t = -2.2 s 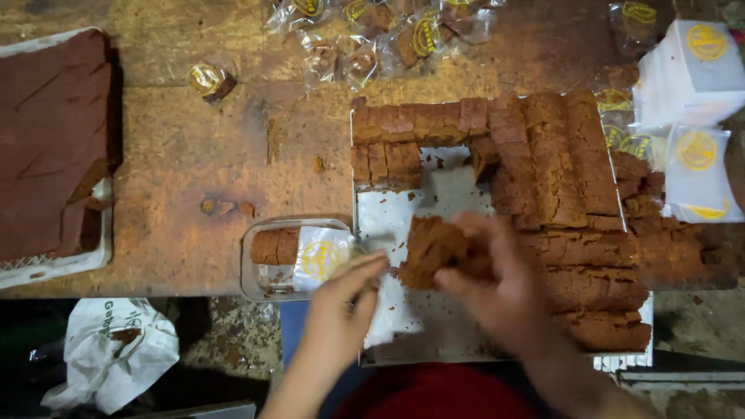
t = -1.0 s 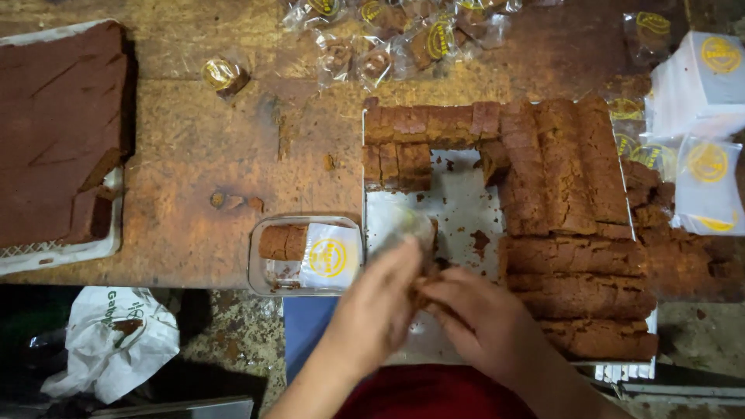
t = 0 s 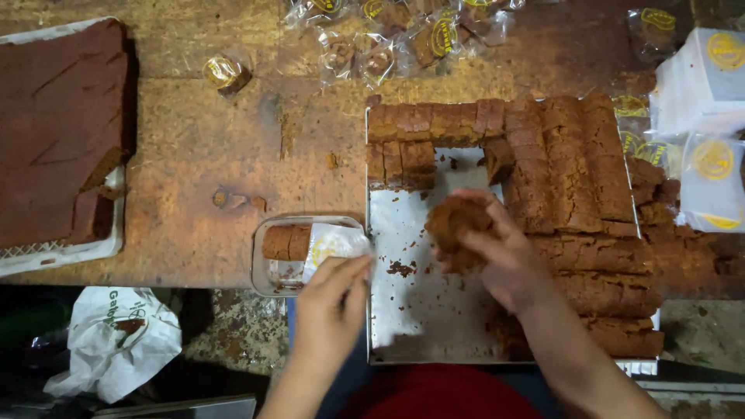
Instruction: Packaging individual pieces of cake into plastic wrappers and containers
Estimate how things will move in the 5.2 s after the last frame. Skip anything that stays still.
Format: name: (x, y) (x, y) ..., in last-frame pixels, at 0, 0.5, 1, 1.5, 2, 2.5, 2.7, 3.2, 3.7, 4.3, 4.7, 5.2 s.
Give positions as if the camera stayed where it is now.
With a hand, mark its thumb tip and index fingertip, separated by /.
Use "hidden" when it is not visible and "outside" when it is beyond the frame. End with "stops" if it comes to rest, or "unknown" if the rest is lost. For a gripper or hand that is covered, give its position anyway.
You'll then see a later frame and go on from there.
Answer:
brown cake slice: (458, 230) (410, 263) (446, 241) hidden hidden hidden hidden hidden hidden hidden hidden hidden
brown cake slice: (426, 164) (426, 164) (426, 164) (427, 165) (433, 210) (404, 246) (396, 235) (474, 305) hidden hidden hidden hidden
brown cake slice: (498, 159) (498, 159) (498, 159) (498, 159) (498, 159) (498, 159) (498, 159) (498, 159) (490, 159) (490, 222) (447, 286) (410, 250)
clear wrapper with yellow logo: (343, 247) (388, 231) (438, 241) hidden hidden hidden hidden hidden hidden hidden hidden hidden
clear wrapper with yellow logo: hidden hidden (336, 257) (339, 253) (360, 239) (366, 220) (377, 213) (471, 298) hidden hidden hidden hidden
clear wrapper with yellow logo: hidden hidden hidden hidden hidden hidden hidden (341, 252) (336, 251) (370, 250) (402, 244) (400, 241)
left hand: (364, 278)/(373, 256) (392, 273)/(393, 220) (466, 339)/(499, 323) (364, 285)/(352, 291) (369, 283)/(385, 243) (387, 263)/(391, 217) (399, 279)/(413, 242) (417, 302)/(438, 292) (341, 277)/(356, 275) (381, 279)/(389, 263) (420, 284)/(438, 248) (415, 299)/(438, 271)
right hand: (462, 234)/(457, 200) (417, 308)/(425, 263) (467, 246)/(480, 208) (416, 201)/(420, 138) (435, 226)/(436, 185) (416, 290)/(411, 262) (427, 287)/(409, 268) (475, 283)/(431, 275) (486, 175)/(489, 163) (493, 237)/(491, 192) (446, 311)/(435, 270) (434, 283)/(449, 230)

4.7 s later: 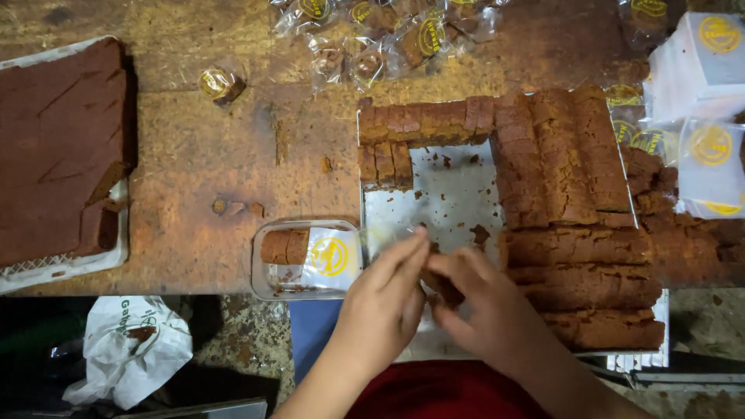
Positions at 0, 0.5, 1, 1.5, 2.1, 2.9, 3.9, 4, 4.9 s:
brown cake slice: (440, 282) (401, 247) (431, 244) hidden hidden hidden hidden hidden hidden
brown cake slice: (402, 164) (402, 164) (402, 164) (402, 164) (432, 193) (386, 235) hidden hidden hidden
brown cake slice: (384, 164) (384, 164) (384, 164) (384, 164) (384, 164) (384, 164) (405, 179) (420, 191) (425, 225)
clear wrapper with yellow logo: (390, 241) (386, 238) (427, 239) hidden hidden hidden hidden hidden hidden
clear wrapper with yellow logo: hidden hidden (326, 257) (331, 254) (338, 242) (369, 214) hidden hidden hidden
clear wrapper with yellow logo: hidden hidden hidden hidden hidden (331, 256) (330, 249) (329, 246) (423, 209)
left hand: (410, 281)/(426, 243) (405, 295)/(426, 266) (403, 284)/(425, 248) (340, 300)/(350, 292) (353, 272)/(360, 248) (391, 286)/(402, 253) (333, 277)/(336, 274) (347, 271)/(351, 252) (421, 283)/(443, 251)
right hand: (439, 307)/(427, 266) (427, 279)/(439, 226) (424, 255)/(432, 226) (430, 162)/(426, 124) (434, 203)/(431, 174) (414, 287)/(410, 270) (410, 189)/(422, 174) (420, 185)/(427, 184) (431, 257)/(452, 252)

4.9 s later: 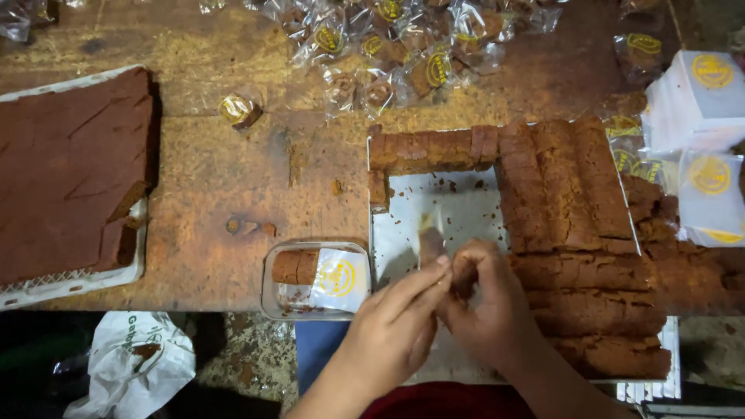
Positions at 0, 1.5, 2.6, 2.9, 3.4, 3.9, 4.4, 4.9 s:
brown cake slice: (378, 190) (384, 190) (433, 267) (435, 270) (463, 265) (422, 315) (424, 326) (439, 306)
clear wrapper with yellow logo: (340, 278) (342, 277) (351, 282) (358, 287) (363, 280) (397, 303) (399, 304) (431, 288)
left hand: (428, 307)/(450, 277) (343, 301)/(342, 287) (373, 317)/(382, 313) (382, 330)/(391, 325) (388, 316)/(396, 279) (406, 327)/(420, 284) (401, 334)/(423, 289) (417, 316)/(425, 256)
right hand: (437, 282)/(458, 278) (378, 209)/(371, 175) (438, 267)/(436, 231) (448, 297)/(428, 253) (459, 296)/(465, 239) (432, 338)/(433, 316) (427, 341)/(422, 325) (459, 353)/(447, 295)

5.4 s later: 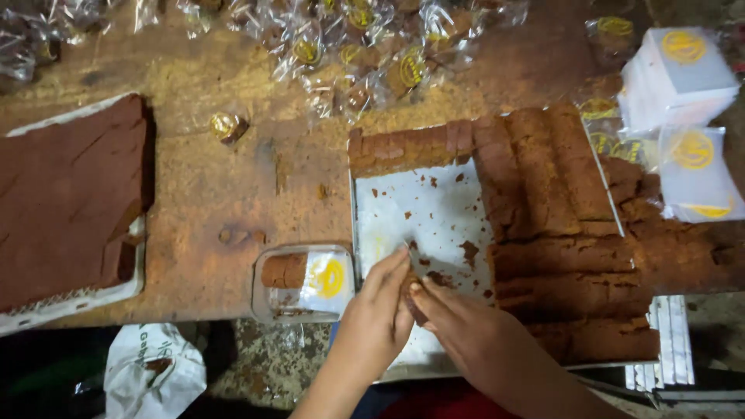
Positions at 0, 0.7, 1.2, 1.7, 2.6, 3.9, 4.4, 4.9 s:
brown cake slice: (413, 297) (442, 282) hidden hidden hidden hidden hidden hidden
brown cake slice: hidden hidden hidden hidden (460, 207) (440, 232) stops
brown cake slice: hidden hidden hidden hidden (445, 215) (416, 259) stops
brown cake slice: hidden hidden hidden hidden (431, 219) (400, 257) stops
brown cake slice: hidden hidden hidden hidden (419, 221) (384, 253) stops
brown cake slice: hidden hidden hidden hidden (408, 226) (367, 231) stops
clear wrapper with yellow logo: (396, 256) (436, 278) hidden hidden hidden hidden hidden hidden
left hand: (405, 300)/(408, 258) (450, 339)/(470, 307) (422, 347)/(415, 342) (413, 350)/(422, 333) (382, 355)/(382, 337) unknown
right hand: (433, 331)/(414, 298) (434, 284)/(408, 264) (398, 176)/(411, 112) (405, 180)/(405, 127) (475, 235)/(463, 172) (651, 220)/(653, 237) (654, 230)/(641, 228) (439, 273)/(427, 203)

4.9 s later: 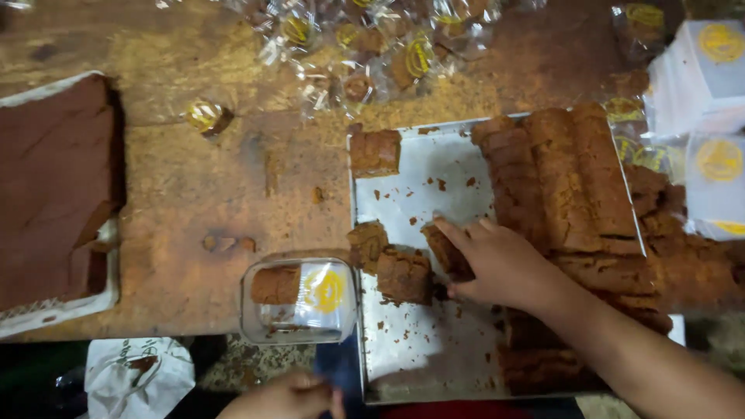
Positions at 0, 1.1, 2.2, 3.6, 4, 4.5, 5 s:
brown cake slice: (442, 247) (417, 299) hidden hidden hidden hidden hidden
brown cake slice: (448, 247) (448, 247) (448, 247) (447, 273) (389, 317) (391, 294) (390, 292)
clear wrapper with yellow logo: (322, 293) (368, 248) hidden hidden hidden hidden hidden
clear wrapper with yellow logo: hidden (324, 303) (331, 290) (357, 288) (381, 296) (388, 259) (391, 267)
left hand: (337, 393)/(341, 408) (402, 318)/(407, 271) (348, 324)/(333, 325) (368, 309)/(356, 324) (386, 326)/(395, 281) (387, 309)/(382, 265) (382, 309)/(378, 261)
right hand: (448, 295)/(436, 217) (427, 336)/(414, 310) (461, 227)/(445, 194) (459, 303)/(496, 278) (409, 346)/(413, 338) (419, 327)/(396, 301) (430, 323)/(413, 302)

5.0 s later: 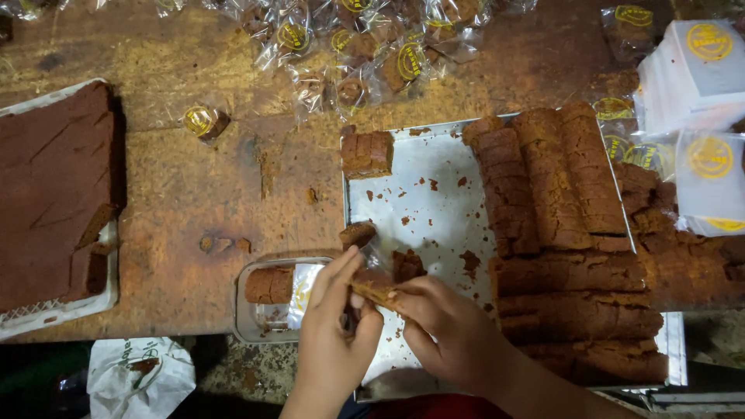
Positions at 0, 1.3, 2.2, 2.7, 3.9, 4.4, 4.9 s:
brown cake slice: (375, 289) (438, 168) hidden hidden hidden hidden hidden
brown cake slice: (410, 265) (410, 265) (416, 291) (385, 300) hidden hidden hidden
brown cake slice: (394, 272) (394, 272) hidden hidden (396, 269) (432, 279) (431, 305)
clear wrapper with yellow logo: (372, 263) (445, 187) hidden hidden hidden hidden hidden
clear wrapper with yellow logo: hidden (316, 287) (367, 287) (373, 257) hidden hidden hidden
clear wrapper with yellow logo: hidden hidden (310, 298) (310, 298) (318, 288) (382, 295) (378, 252)
left hand: (364, 304)/(360, 257) (344, 311)/(360, 309) (379, 335)/(388, 275) (376, 312)/(373, 268) (317, 324)/(320, 319) (396, 321)/(405, 256) (409, 318)/(416, 269)
right hand: (411, 317)/(393, 297) (478, 243)/(480, 191) (428, 313)/(445, 268) (413, 353)/(389, 320) (423, 283)/(409, 277) (437, 315)/(466, 261) (426, 329)/(441, 261)

